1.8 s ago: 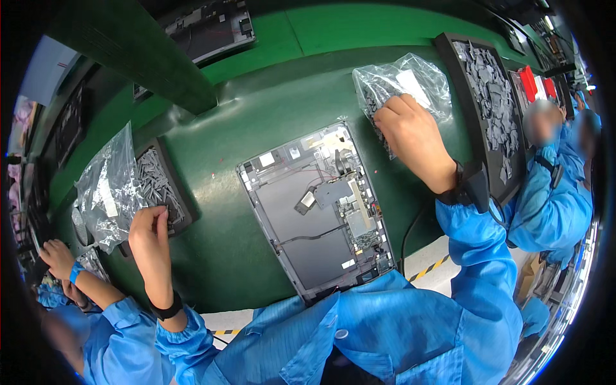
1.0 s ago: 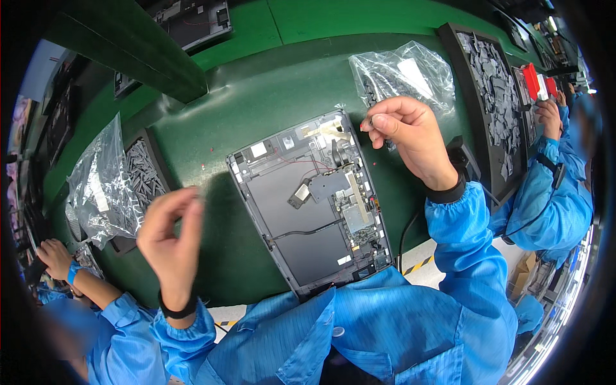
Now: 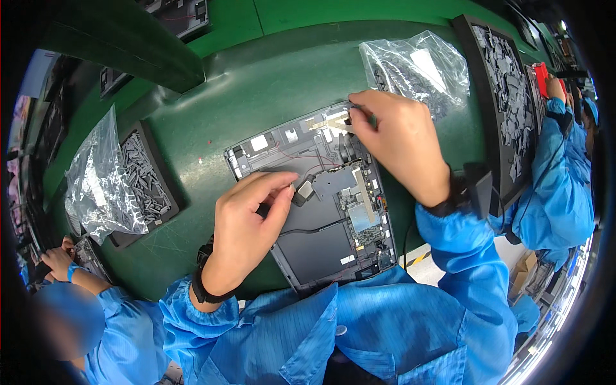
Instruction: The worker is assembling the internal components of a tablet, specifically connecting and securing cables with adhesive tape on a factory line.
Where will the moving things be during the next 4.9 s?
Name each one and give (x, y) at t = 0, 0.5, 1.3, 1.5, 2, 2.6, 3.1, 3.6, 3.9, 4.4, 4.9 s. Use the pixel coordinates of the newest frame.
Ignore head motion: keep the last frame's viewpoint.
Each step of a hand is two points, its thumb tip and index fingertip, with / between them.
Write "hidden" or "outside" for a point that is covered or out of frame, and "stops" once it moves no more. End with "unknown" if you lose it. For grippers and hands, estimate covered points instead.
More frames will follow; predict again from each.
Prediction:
flat gray speaker module: (333, 182) (333, 182) (333, 182) (333, 182) (333, 182) (333, 182) (333, 182) (343, 165) (337, 132) (340, 123) (338, 123)
thin gray button strip: (294, 182) (297, 184) (314, 189) (324, 171) (332, 106) (328, 106) hidden hidden hidden hidden hidden
left hand: (287, 191)/(290, 175) (291, 190)/(292, 179) (303, 198)/(307, 179) (310, 185)/(317, 163) (310, 113)/(310, 110) (320, 115)/(317, 112) (316, 126)/(312, 119) (325, 169)/(328, 154) (328, 117)/(332, 106) (319, 115)/(320, 101) (325, 110)/(323, 103)
right hand: (358, 111)/(357, 103) (357, 112)/(357, 101) (318, 194)/(324, 184) (323, 177)/(327, 165) (357, 113)/(360, 108) (349, 114)/(353, 108) (350, 157)/(350, 137) (357, 174)/(363, 159) (369, 160)/(359, 143) (365, 147)/(358, 137) (365, 150)/(352, 134)

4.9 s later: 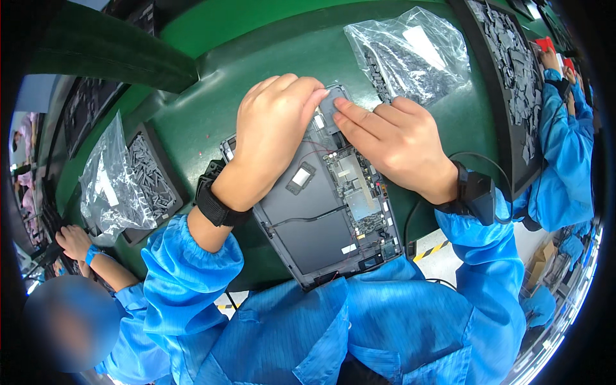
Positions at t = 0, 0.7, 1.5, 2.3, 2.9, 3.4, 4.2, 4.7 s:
open gray tablet chassis: (316, 192) (316, 192) (315, 196) (270, 128) outside outside stops
flat gray speaker module: (333, 109) (337, 107) (340, 103) outside hidden hidden hidden hidden
left hand: (318, 97)/(315, 90) (306, 110)/(317, 93) (255, 242)/(240, 198) (279, 104)/(292, 86) (272, 51)/(275, 41) (275, 204)/(261, 179) (254, 233)/(227, 215) (238, 240)/(229, 228)
right hand: (361, 134)/(346, 118) (366, 149)/(350, 121) (332, 119)/(338, 83) (481, 111)/(433, 76) outside outside (384, 106)/(374, 107) (433, 84)/(425, 86)

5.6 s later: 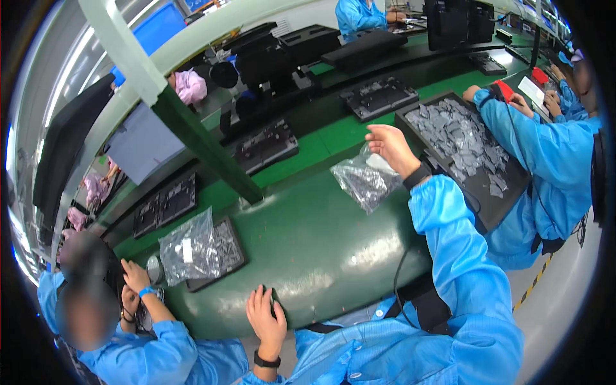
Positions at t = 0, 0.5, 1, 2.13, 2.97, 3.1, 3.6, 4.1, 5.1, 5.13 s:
open gray tablet chassis: (381, 98) (376, 100) (363, 104) (317, 267) stops
flat gray speaker module: hidden hidden hidden (316, 216) (314, 240) stops
tiny dark button piece: hidden hidden hidden hidden hidden hidden (359, 194) (336, 207) (327, 205) (327, 205)
thin gray button strip: hidden hidden hidden hidden hidden hidden (234, 251) (219, 245) (297, 259) (297, 259)
left hand: (277, 305)/(270, 290) (317, 215)/(325, 205) (329, 152)/(333, 150) (310, 218)/(315, 228) (231, 252)/(228, 243) (229, 254)/(226, 246) (231, 254)/(228, 253) (219, 248)/(220, 251) (295, 265)/(293, 261) (295, 264)/(293, 261)
right hand: (372, 128)/(367, 130) (375, 118)/(391, 119) (365, 115)/(369, 116) (332, 221)/(312, 204) (357, 211)/(351, 207) (364, 197)/(360, 192) (363, 195)/(362, 191) (337, 208)/(338, 203) (332, 210)/(328, 204) (332, 211)/(328, 204)

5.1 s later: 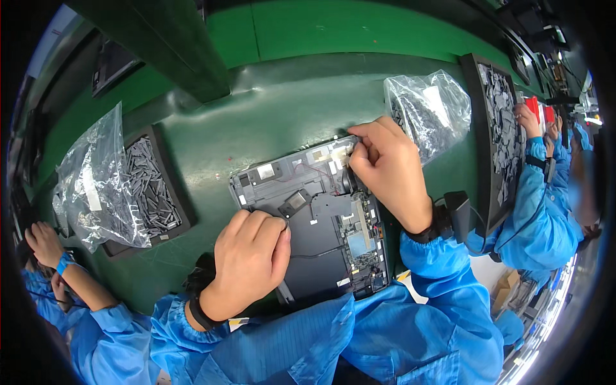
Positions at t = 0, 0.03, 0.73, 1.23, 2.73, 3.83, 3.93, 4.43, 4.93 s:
flat gray speaker module: (331, 206) (331, 206) (331, 206) (331, 206) (331, 206) (347, 167) (352, 160) (349, 154) (347, 151)
thin gray button strip: (287, 224) (287, 224) (326, 219) (332, 210) (335, 139) hidden hidden hidden hidden
left hand: (283, 233)/(282, 230) (283, 233)/(282, 230) (309, 230)/(307, 228) (317, 218)/(317, 213) (312, 157)/(314, 154) (331, 153)/(336, 137) (328, 136)/(337, 115) (322, 149)/(327, 142) (325, 148)/(330, 139)
right hand: (357, 146)/(354, 133) (357, 147)/(354, 133) (341, 214)/(334, 202) (345, 209)/(347, 198) (353, 147)/(357, 143) (371, 194)/(362, 177) (374, 184)/(369, 169) (370, 183)/(363, 168) (367, 194)/(355, 165)

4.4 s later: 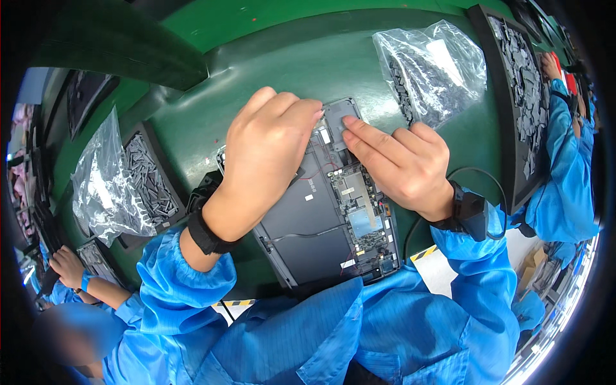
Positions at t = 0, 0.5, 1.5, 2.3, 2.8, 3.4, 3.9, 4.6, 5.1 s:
open gray tablet chassis: (313, 203) (313, 203) (317, 207) (332, 107) outside outside stops
open gray tablet chassis: hidden hidden hidden outside outside outside outside outside (328, 151)
flat gray speaker module: (340, 121) (339, 118) (338, 109) outside outside hidden hidden hidden hidden
left hand: (310, 119)/(314, 111) (313, 118)/(317, 107) (251, 253)/(235, 209) (286, 145)/(285, 117) (352, 185)/(344, 130) (339, 207)/(334, 162) (342, 207)/(339, 160) (360, 147)/(351, 98) (215, 147)/(261, 113)
right hand: (370, 153)/(359, 137) (369, 166)/(352, 134) (341, 120)/(341, 85) (475, 160)/(456, 126) outside outside outside/(478, 1) (506, 1)/outside (444, 227)/(458, 184)

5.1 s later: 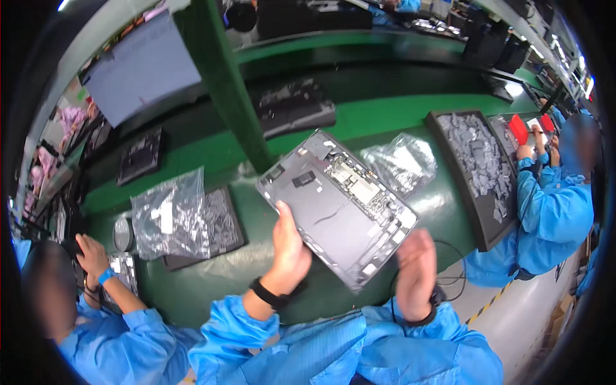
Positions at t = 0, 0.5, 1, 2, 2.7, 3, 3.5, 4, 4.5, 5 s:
open gray tablet chassis: (337, 207) (325, 260) stops
flat gray speaker module: (319, 146) (339, 208) (333, 223) (333, 237) stops
thin gray button strip: hidden hidden hidden hidden hidden hidden (220, 227) (228, 228) (265, 237) (298, 245)
left hand: (280, 200)/(302, 194) (287, 240)/(300, 242) (315, 226)/(317, 212) (226, 237)/(226, 233) (224, 237)/(223, 232) (224, 236)/(223, 233) (217, 230)/(216, 228) (225, 230)/(223, 229) (260, 240)/(259, 237) (292, 248)/(290, 244)
right hand: (414, 251)/(420, 226) (354, 210)/(338, 193) (353, 243)/(345, 228) (384, 180)/(385, 179) (359, 198)/(351, 196) (360, 197)/(354, 195) stops

